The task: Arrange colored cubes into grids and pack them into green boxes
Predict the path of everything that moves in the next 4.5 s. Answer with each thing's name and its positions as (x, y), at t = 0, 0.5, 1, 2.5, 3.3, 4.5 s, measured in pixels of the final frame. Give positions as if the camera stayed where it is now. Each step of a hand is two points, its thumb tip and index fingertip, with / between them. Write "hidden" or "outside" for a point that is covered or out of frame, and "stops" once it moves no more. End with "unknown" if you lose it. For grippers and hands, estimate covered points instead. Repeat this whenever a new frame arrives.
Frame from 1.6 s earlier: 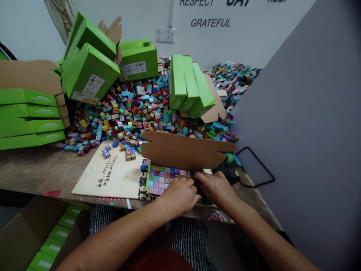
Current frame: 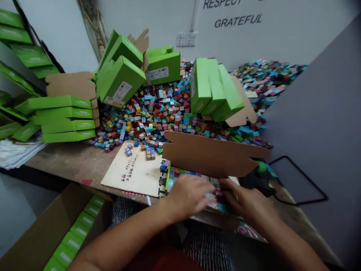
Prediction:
open green box filled with cubes: (200, 178) (201, 174) (193, 169) (191, 168) stops
left hand: (211, 197)/(209, 189) (168, 161)/(169, 156) (151, 162)/(153, 156) (187, 193)/(187, 193) (209, 204)/(207, 205) (211, 204)/(210, 201)
right hand: (225, 189)/(219, 183) (224, 195)/(219, 192) (215, 190)/(211, 184) (196, 188)/(191, 179) (221, 198)/(216, 191) (222, 206)/(214, 197)

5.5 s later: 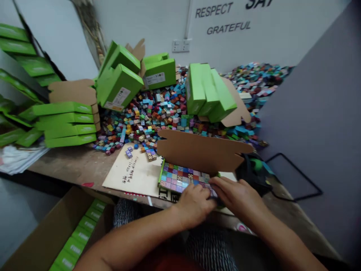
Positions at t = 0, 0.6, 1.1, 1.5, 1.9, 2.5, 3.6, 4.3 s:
open green box filled with cubes: (192, 169) hidden hidden hidden (153, 164) (153, 164) (162, 168) (162, 168)
small purple cube cluster: (129, 152) (129, 152) (128, 155) (126, 162) stops
small maroon cube strip: hidden hidden hidden hidden (201, 150) (195, 163) (196, 174) hidden
right hand: (211, 184)/(206, 183) (146, 162)/(146, 158) (131, 156)/(123, 155) (136, 151)/(126, 149) (219, 144)/(215, 139) (199, 166)/(196, 160) (199, 175)/(194, 171) (183, 174)/(180, 175)

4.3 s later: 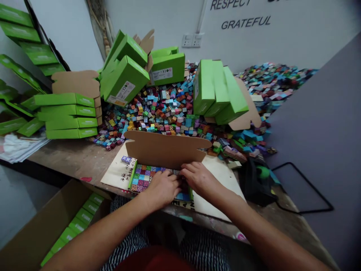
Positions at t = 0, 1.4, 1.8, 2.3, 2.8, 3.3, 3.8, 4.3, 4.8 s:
open green box filled with cubes: (162, 168) (162, 168) (163, 170) (180, 171) (222, 164) (224, 168) stops
grid of multicolored cubes: hidden hidden hidden hidden hidden (152, 128) (153, 162) (151, 166) (155, 172)
left hand: (181, 189)/(181, 185) (181, 191)/(179, 185) (169, 199)/(169, 189) (170, 197)/(175, 199) (193, 172)/(195, 170) (154, 131)/(150, 125) (149, 178)/(151, 160) (151, 176)/(150, 159) (152, 178)/(154, 169)
right hand: (184, 176)/(182, 177) (190, 176)/(183, 170) (204, 179)/(197, 176) (225, 166)/(222, 158) (208, 174)/(204, 161) (158, 135)/(160, 126) (159, 174)/(156, 162) (152, 162)/(149, 156) (157, 180)/(153, 166)

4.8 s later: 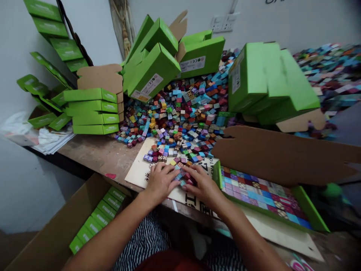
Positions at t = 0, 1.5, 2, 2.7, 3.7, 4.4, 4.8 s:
left hand: (179, 182)/(180, 172) (177, 201)/(179, 177) (184, 200)/(179, 171) (184, 196)/(182, 173) (170, 179)/(175, 173) stops
right hand: (184, 185)/(179, 169) (186, 191)/(185, 171) (192, 180)/(191, 160) (181, 166)/(177, 164) (187, 182)/(183, 172) (186, 183)/(181, 174) (181, 187)/(178, 178)

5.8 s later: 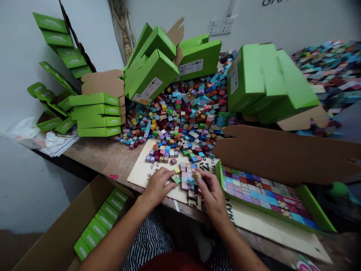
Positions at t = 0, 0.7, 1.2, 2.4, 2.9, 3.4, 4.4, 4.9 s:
grid of multicolored cubes: (187, 178) (186, 177) (185, 177) (182, 175) (185, 176) (184, 171) (190, 176) (187, 177)
left hand: (176, 183)/(177, 173) (176, 185)/(176, 182) (177, 187)/(181, 178) (172, 185)/(175, 179) (178, 188)/(179, 186) (163, 152)/(164, 150) (188, 181)/(187, 164) (189, 204)/(189, 172)
right hand: (198, 180)/(197, 173) (193, 182)/(193, 175) (192, 183)/(192, 176) (182, 188)/(178, 182) (191, 186)/(188, 173) (176, 184)/(172, 176) (199, 169)/(198, 155) (201, 184)/(193, 170)

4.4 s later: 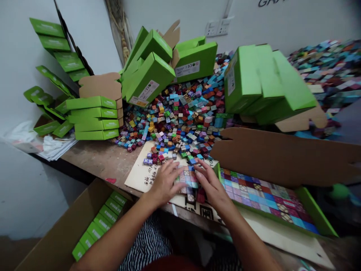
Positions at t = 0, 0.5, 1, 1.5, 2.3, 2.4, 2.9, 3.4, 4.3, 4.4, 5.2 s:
grid of multicolored cubes: (188, 179) (185, 180) (183, 181) (184, 180) (183, 181) (183, 181) (181, 181) (172, 183) (181, 184) stops
left hand: (186, 184)/(185, 167) (188, 208)/(187, 175) (184, 203)/(186, 176) (186, 204)/(190, 181) (186, 201)/(187, 175) (184, 204)/(187, 171) (187, 205)/(188, 169) (166, 194)/(167, 172) (185, 198)/(181, 173) stops
right hand: (196, 172)/(196, 158) (198, 188)/(191, 173) (203, 200)/(199, 201) (199, 196)/(191, 188) (190, 193)/(188, 180) (188, 182)/(186, 170) (187, 178)/(185, 163) (176, 177)/(171, 165) (196, 175)/(193, 171) (196, 182)/(194, 179) (195, 196)/(191, 193)

